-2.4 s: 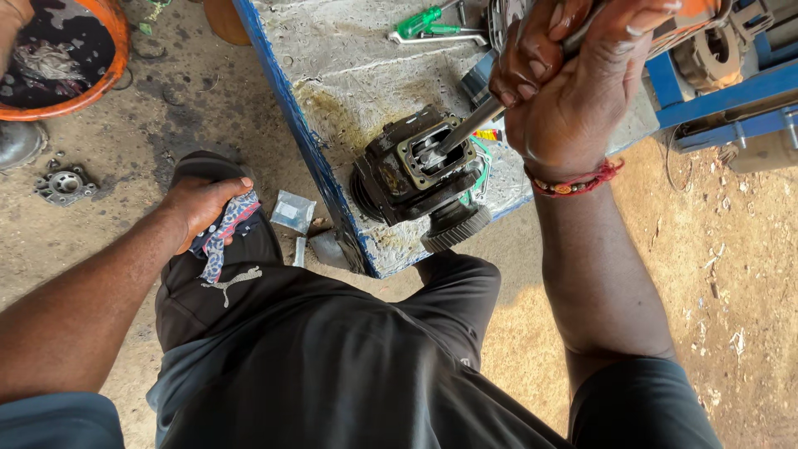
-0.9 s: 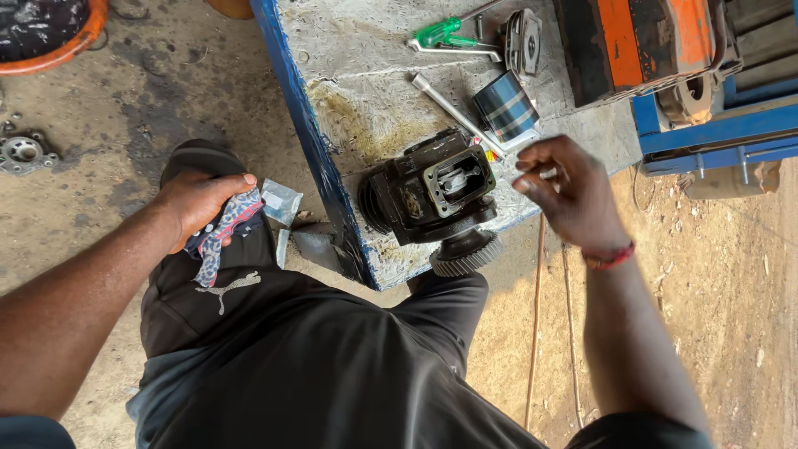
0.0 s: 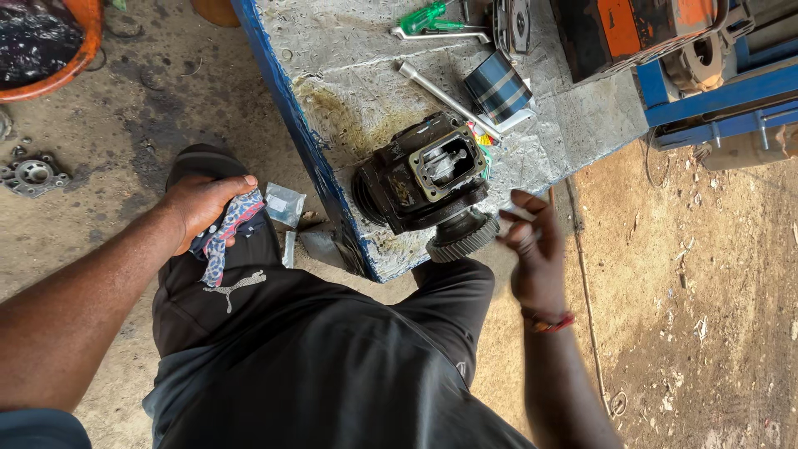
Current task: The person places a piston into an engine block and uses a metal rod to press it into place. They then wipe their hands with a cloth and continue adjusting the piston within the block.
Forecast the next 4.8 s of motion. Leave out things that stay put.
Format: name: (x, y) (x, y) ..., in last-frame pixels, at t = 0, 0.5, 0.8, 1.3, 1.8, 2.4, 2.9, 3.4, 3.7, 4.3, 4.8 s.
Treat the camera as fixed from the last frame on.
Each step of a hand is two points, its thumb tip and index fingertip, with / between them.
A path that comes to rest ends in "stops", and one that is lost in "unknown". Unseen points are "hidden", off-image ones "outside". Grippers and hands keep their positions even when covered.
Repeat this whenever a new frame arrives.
dark blue patterned cloth: (227, 231) (225, 231) (226, 228) (229, 230) (228, 230) (230, 231) (229, 229) (229, 230) (227, 229) (232, 137) (777, 162)
left hand: (252, 179)/(250, 195) (247, 179)/(248, 205) (248, 178)/(251, 203) (251, 179)/(253, 205) (251, 180)/(253, 203) (251, 180)/(253, 207) (250, 179)/(251, 206) (250, 179)/(252, 203) (251, 180)/(252, 206) (213, 100)/(235, 82) (594, 166)/(579, 54)
right hand: (509, 223)/(516, 192) (458, 156)/(458, 143) (453, 163)/(459, 147) (451, 170)/(459, 149) (449, 165)/(455, 144) (459, 166)/(456, 147) (458, 164)/(454, 151) (434, 177)/(426, 164) (433, 179)/(438, 161) (440, 230)/(444, 143) outside/(762, 153)

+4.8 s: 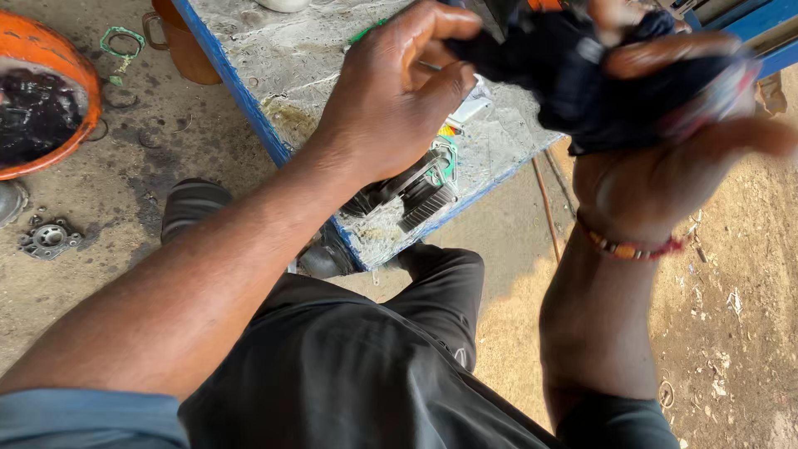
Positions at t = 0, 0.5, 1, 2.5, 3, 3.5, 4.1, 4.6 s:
dark blue patterned cloth: (611, 81) (630, 76) (479, 126) (195, 162) (162, 248) (293, 330) hidden hidden
left hand: (501, 117)/(489, 43) (631, 165)/(636, 172) outside (208, 145)/(201, 135) (172, 246)/(168, 237) (295, 338)/(309, 329) (482, 368)/(462, 338) (503, 372)/(502, 360)
right hand: (703, 179)/(573, 68) (597, 76)/(536, 68) (498, 164)/(494, 83) unknown

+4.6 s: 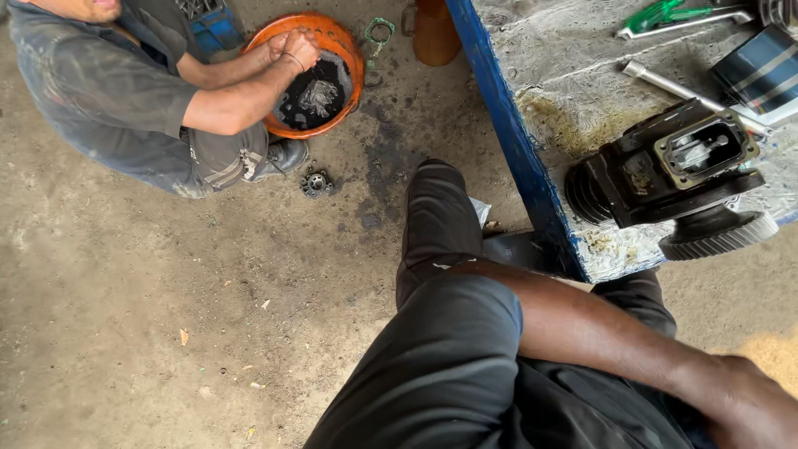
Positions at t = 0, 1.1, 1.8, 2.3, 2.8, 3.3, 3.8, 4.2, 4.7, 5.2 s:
dark blue patterned cloth: hidden hidden (619, 411) (620, 426) (506, 316) (417, 230) (415, 223) (423, 219) (436, 226) (445, 227)
dark striped cylinder sleeve: (761, 71) (761, 71) (761, 71) (761, 71) (761, 71) (761, 71) outside (705, 85) (671, 103) (703, 123)
left hand: (702, 436)/(699, 420) (687, 407)/(688, 399) (653, 437)/(661, 428) outside/(680, 438) (643, 436)/(631, 421) (431, 230)/(416, 226) (429, 221)/(420, 219) (437, 220)/(430, 214) (448, 225)/(440, 220) (456, 227)/(448, 221)
right hand: (619, 324)/(626, 316) (654, 373)/(661, 366) outside outside outside (726, 152)/(715, 162) outside (698, 146)/(703, 143) (676, 127)/(686, 121) (689, 128)/(699, 125)

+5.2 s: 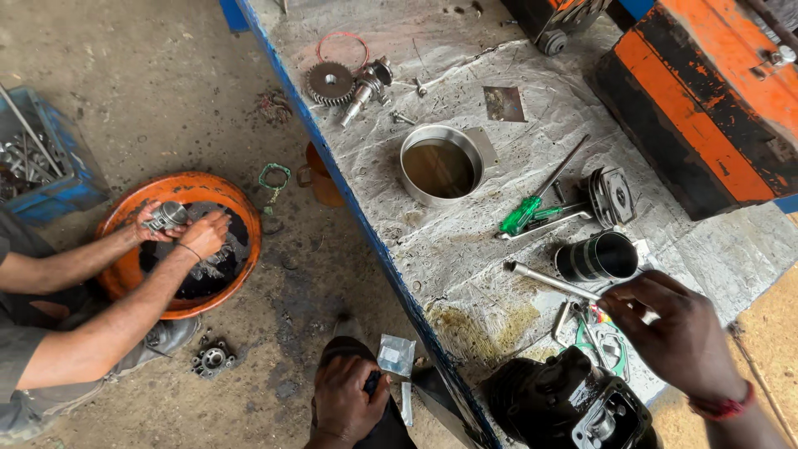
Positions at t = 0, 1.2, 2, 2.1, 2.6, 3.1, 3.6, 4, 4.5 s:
dark blue patterned cloth: (372, 382) (383, 398) (409, 386) (407, 386) (384, 393) (381, 385) stops
left hand: (384, 379)/(374, 371) (402, 396)/(387, 389) (425, 390)/(408, 379) (419, 388)/(402, 379) (400, 392)/(385, 384) (396, 383)/(384, 375) (396, 380)/(384, 371) (398, 380)/(386, 373) (404, 379)/(390, 371)
right hand: (604, 304)/(612, 298) (618, 416)/(611, 391) (604, 348)/(606, 340) (613, 360)/(612, 346) outside/(609, 430) outside/(593, 432) outside/(599, 432) outside/(598, 435) outside/(604, 445)

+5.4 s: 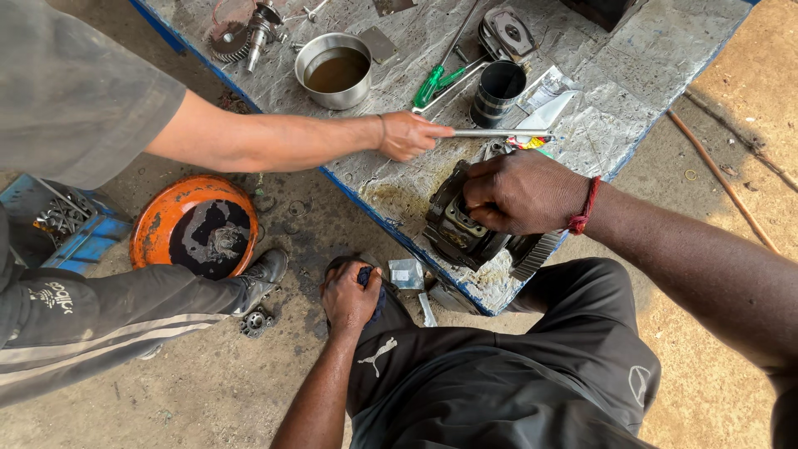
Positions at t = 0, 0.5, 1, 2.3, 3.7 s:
dark blue patterned cloth: (365, 277) (365, 277) (365, 278) (383, 275) (370, 277)
left hand: (378, 271)/(367, 273) (377, 271)/(366, 272) (376, 270)/(366, 272) (395, 272)/(383, 273) (382, 271)/(370, 271)
right hand: (480, 219)/(485, 209) (479, 217)/(474, 207) (476, 218)/(477, 208) (504, 215)/(498, 204) (484, 214)/(482, 206)

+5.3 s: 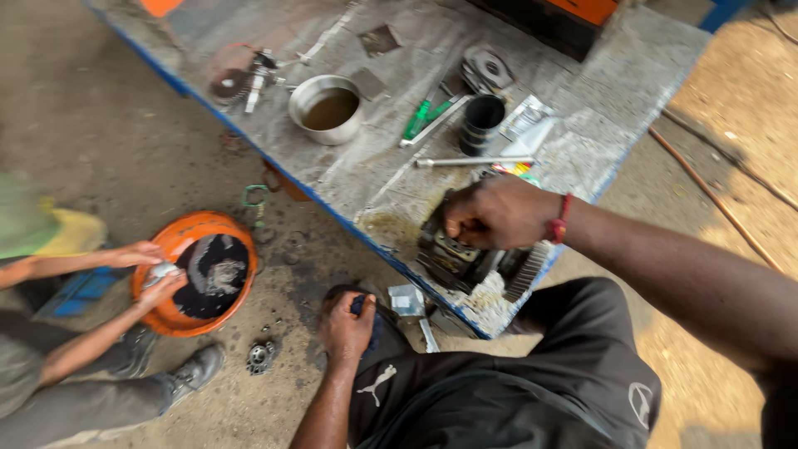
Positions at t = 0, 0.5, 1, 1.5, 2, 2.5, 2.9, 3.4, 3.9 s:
dark blue patterned cloth: (358, 306) (360, 328) (363, 357) (367, 397) (394, 375) (376, 386) (366, 359) (594, 336) (551, 351)
left hand: (372, 294)/(360, 296) (580, 299)/(533, 298) unknown
right hand: (466, 244)/(463, 236) (481, 219)/(472, 210) (481, 225)/(473, 215) (478, 227)/(474, 217) (477, 228)/(466, 216) (462, 224)/(455, 212) (425, 363)/(404, 318) (639, 314)/(588, 277) (568, 345)/(544, 295)

